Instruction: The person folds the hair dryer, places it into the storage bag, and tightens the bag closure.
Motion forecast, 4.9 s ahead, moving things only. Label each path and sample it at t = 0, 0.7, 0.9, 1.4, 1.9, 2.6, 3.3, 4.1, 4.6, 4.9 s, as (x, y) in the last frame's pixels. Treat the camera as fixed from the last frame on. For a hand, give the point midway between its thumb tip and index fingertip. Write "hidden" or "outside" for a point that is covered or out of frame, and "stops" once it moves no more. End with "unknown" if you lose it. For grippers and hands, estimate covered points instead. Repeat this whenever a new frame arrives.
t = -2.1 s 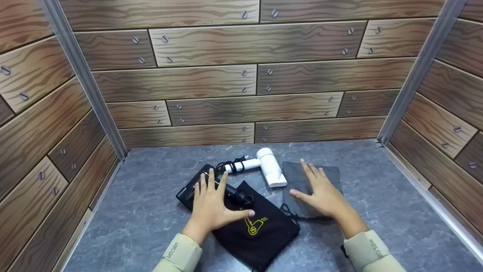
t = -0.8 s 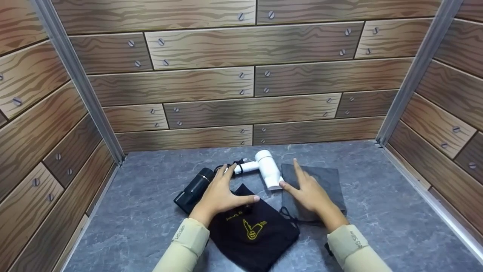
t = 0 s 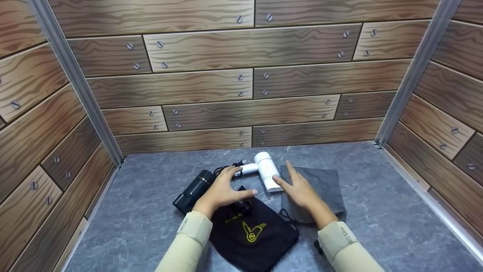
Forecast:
white hair dryer: (265, 169) (265, 169) (265, 169) (265, 169) (265, 169) (265, 168) (268, 168) (274, 166) (278, 174) (279, 173)
left hand: (255, 181) (251, 172) (251, 172) (251, 170) (247, 170) (248, 173) (248, 176) (253, 174) (253, 183) (254, 182)
right hand: (288, 171) (286, 172) (285, 171) (283, 171) (279, 174) (278, 177) (283, 174) (292, 171) (290, 179) (288, 182)

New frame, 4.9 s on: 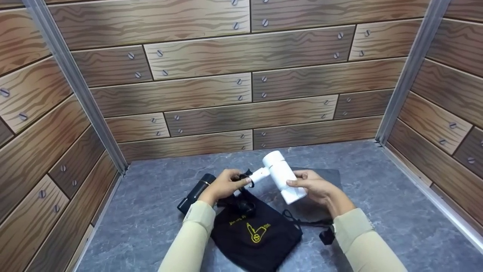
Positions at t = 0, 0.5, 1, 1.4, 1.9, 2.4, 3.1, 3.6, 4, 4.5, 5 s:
white hair dryer: (280, 174) (282, 171) (278, 164) (277, 166) (274, 173) (275, 179) (281, 186) (286, 195) (294, 204) (298, 210) (293, 206)
gray drawstring bag: (312, 196) (312, 196) (312, 196) (312, 196) (312, 196) (312, 196) (316, 194) (320, 194) (320, 191) stops
left hand: (256, 184) (260, 178) (263, 173) (268, 172) (264, 176) (264, 179) (269, 184) (274, 188) (282, 195) (288, 199) (285, 196)
right hand: (290, 183) (292, 178) (288, 172) (285, 174) (305, 192) (323, 214) (325, 200) (328, 186) (324, 183) (320, 183) (319, 184)

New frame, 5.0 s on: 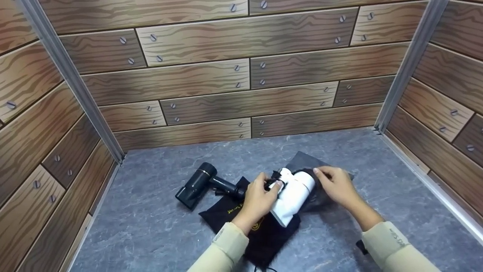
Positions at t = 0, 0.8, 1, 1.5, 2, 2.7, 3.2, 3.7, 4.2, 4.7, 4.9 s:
gray drawstring bag: (319, 178) (327, 180) (327, 178) (319, 173) (317, 171) (316, 178) (316, 179) (313, 178) (308, 175) stops
left hand: (283, 185) (289, 186) (291, 187) (292, 186) (287, 181) (286, 185) (282, 181) (276, 178) (279, 178) (285, 180) (287, 182)
right hand: (318, 172) (306, 175) (302, 175) (299, 175) (299, 178) (303, 180) (306, 187) (296, 194) (309, 192) stops

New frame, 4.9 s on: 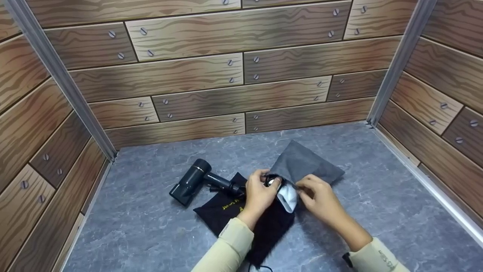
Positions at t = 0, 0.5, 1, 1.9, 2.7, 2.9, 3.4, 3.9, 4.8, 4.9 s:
white hair dryer: (287, 193) (291, 194) (290, 196) (288, 196) (292, 197) (292, 199) (291, 199) (294, 184) (291, 194) (287, 202)
gray drawstring bag: (303, 168) (303, 170) (300, 174) (300, 176) (296, 175) (294, 174) (293, 176) (293, 168) (290, 173) (290, 176)
left hand: (281, 177) (286, 188) (283, 190) (282, 194) (282, 196) (279, 204) (273, 202) (260, 182) (256, 184) (259, 188)
right hand: (302, 190) (311, 192) (314, 196) (315, 207) (319, 203) (323, 201) (334, 196) (344, 187) (341, 188) (334, 192)

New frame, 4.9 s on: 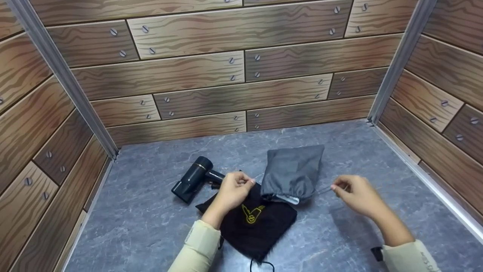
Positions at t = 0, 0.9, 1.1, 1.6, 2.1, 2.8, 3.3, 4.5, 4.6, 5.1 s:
left hand: (261, 185) (265, 189) (263, 189) (254, 184) (257, 185) (262, 186) (265, 187) (239, 180) (238, 180) (226, 183)
right hand: (335, 189) (310, 204) (309, 205) (316, 199) (312, 199) (300, 203) (302, 203) (335, 190) (338, 190) (352, 190)

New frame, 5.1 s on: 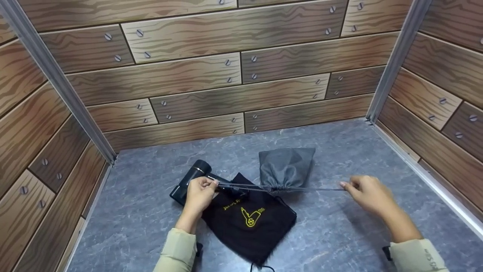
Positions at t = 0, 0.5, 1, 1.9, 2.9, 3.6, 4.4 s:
left hand: (225, 186) (234, 186) (254, 185) (255, 175) (196, 177) (198, 182) (200, 184)
right hand: (352, 190) (353, 185) (359, 178) (318, 179) (294, 169) (260, 176) (239, 188)

